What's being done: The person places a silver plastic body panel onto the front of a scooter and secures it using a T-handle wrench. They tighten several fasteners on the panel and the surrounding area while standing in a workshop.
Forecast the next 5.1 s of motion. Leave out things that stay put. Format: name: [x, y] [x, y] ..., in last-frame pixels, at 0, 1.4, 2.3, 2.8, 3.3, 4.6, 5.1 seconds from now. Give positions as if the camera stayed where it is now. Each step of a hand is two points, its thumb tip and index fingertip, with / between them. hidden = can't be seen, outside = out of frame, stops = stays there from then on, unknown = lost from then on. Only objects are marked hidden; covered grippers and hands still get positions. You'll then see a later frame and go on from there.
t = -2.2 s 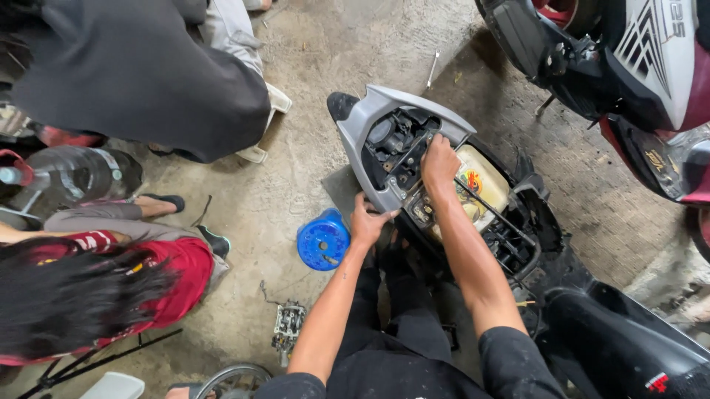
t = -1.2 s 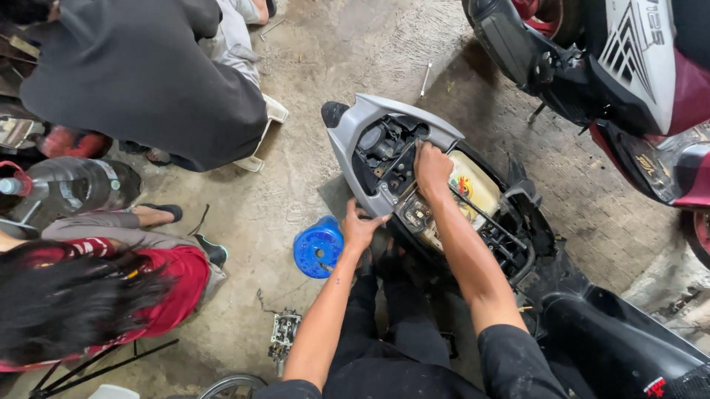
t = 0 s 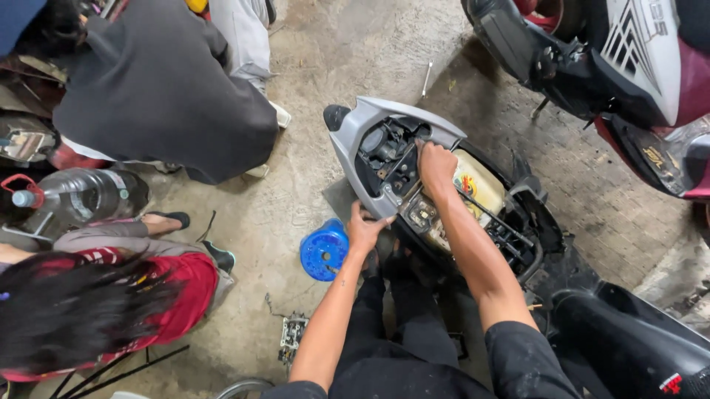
T-handle wrench: [463, 194] [463, 194] [457, 189] [459, 176] [540, 217] [524, 188] [521, 182]
left hand: [392, 219]/[364, 201] [390, 218]/[363, 200] [392, 221]/[364, 205] [364, 239]/[342, 229] [417, 257]/[409, 243] [509, 190]/[515, 185] [506, 185]/[515, 177]
right hand: [418, 142]/[428, 154] [421, 149]/[427, 152] [445, 190]/[452, 181] [462, 183]/[465, 181] [530, 217]/[532, 211] [538, 207]/[534, 195] [529, 194]/[532, 187]

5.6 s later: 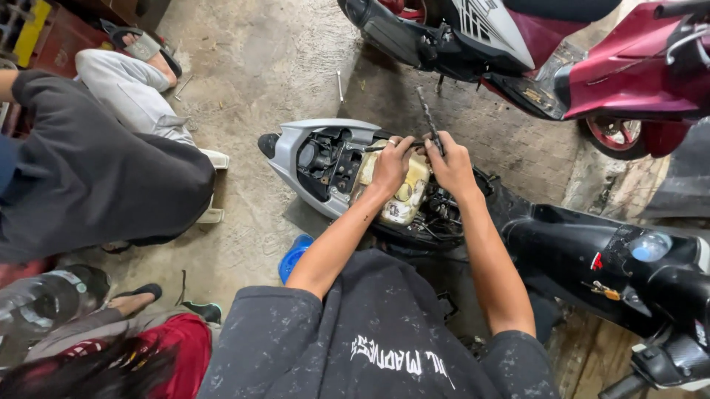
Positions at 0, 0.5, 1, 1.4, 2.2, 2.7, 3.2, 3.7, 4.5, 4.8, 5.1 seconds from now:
T-handle wrench: [428, 142] [431, 143] [431, 145] [431, 144] [410, 141] [419, 141] [420, 141] [414, 142] [424, 141] [425, 142] [425, 132]
left hand: [413, 148]/[415, 139] [415, 148]/[417, 140] [416, 150]/[418, 144] [414, 150]/[416, 143] [400, 142]/[401, 134] [402, 144]/[402, 133] [400, 147]/[404, 136] [402, 144]/[407, 136] [412, 143]/[413, 135] stops
right hand: [424, 143]/[421, 140] [433, 142]/[427, 139] [433, 144]/[427, 141] [429, 142]/[425, 142] [397, 135]/[406, 138] [404, 129]/[407, 138] [405, 139]/[405, 134] [432, 151]/[441, 105] [425, 124]/[440, 145] [443, 143]/[431, 124] [430, 123]/[446, 136]

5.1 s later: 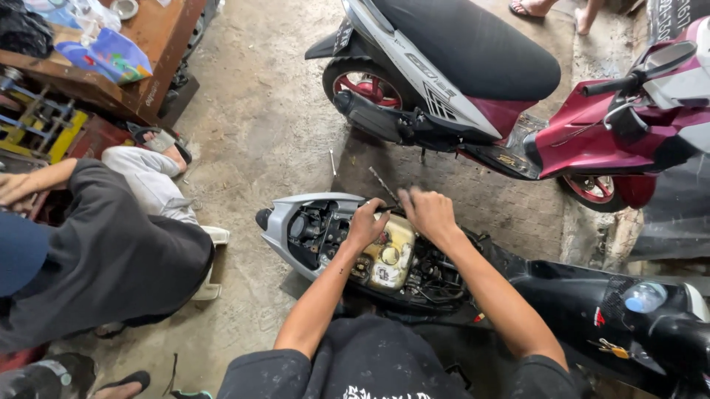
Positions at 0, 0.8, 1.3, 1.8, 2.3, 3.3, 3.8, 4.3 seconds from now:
T-handle wrench: [399, 204] [402, 208] [402, 208] [381, 229] [362, 252] [366, 267] [362, 271] [357, 262]
left hand: [388, 212]/[387, 207] [390, 212]/[392, 206] [392, 216]/[393, 209] [355, 240]/[357, 234] [341, 259]/[342, 253] [356, 270]/[359, 258] [360, 268]/[358, 263] [349, 266]/[348, 256]
right hand: [400, 196]/[417, 206] [402, 196]/[416, 205] [403, 208]/[419, 212] [383, 225]/[398, 230] [354, 252]/[373, 258] [362, 266]/[386, 281] [361, 268]/[374, 289] [346, 269]/[350, 266]

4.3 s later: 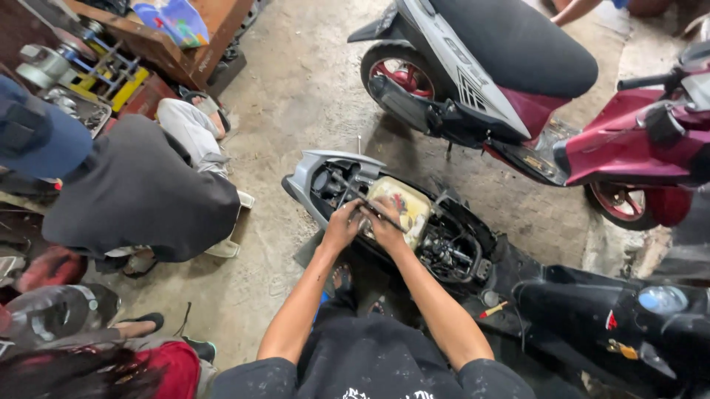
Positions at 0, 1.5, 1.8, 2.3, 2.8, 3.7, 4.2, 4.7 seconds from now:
T-handle wrench: [371, 206] [368, 213] [368, 215] [366, 218] [373, 216] [382, 227] [382, 221] [382, 216]
left hand: [362, 211]/[363, 202] [358, 220]/[364, 215] [361, 226]/[360, 217] [360, 220]/[359, 218] [360, 222]/[364, 217] [378, 223]/[376, 219] [374, 221]/[376, 216] [373, 219]/[377, 209]
right hand: [360, 208]/[364, 207] [359, 222]/[359, 201] [358, 215]/[361, 214] [357, 223]/[354, 208] [371, 221]/[376, 203] [376, 212]/[397, 226] [385, 218]/[388, 219] [385, 214]/[384, 210]

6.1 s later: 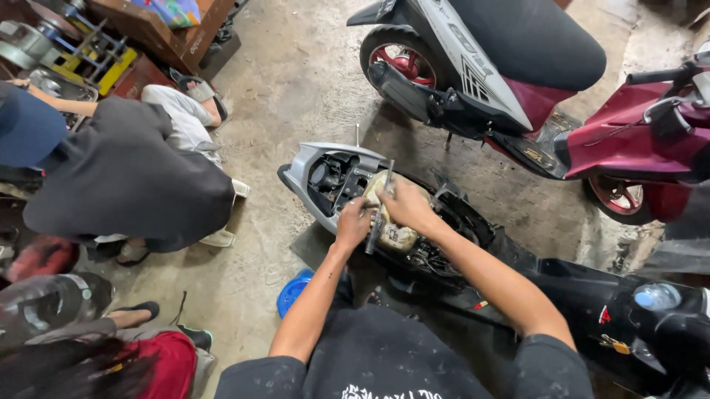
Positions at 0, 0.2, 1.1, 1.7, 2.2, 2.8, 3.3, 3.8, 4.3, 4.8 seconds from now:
T-handle wrench: [378, 206] [379, 206] [371, 201] [370, 209] [388, 170] [386, 155] [400, 163] [397, 159] [396, 152] [396, 152]
left hand: [370, 209]/[370, 203] [371, 209]/[371, 204] [368, 208]/[368, 204] [365, 210]/[369, 204] [379, 177]/[383, 171] [383, 165]/[384, 162] [387, 170]/[392, 163] [387, 166]/[393, 158] [391, 163]/[390, 161] [395, 160]/[393, 160]
right hand: [376, 193]/[389, 188] [386, 198]/[385, 189] [375, 199]/[374, 196] [380, 211]/[388, 206] [394, 174]/[405, 173] [392, 158]/[401, 159] [410, 156]/[409, 124] [394, 139]/[413, 163] [411, 147]/[422, 158] [409, 138]/[423, 160]

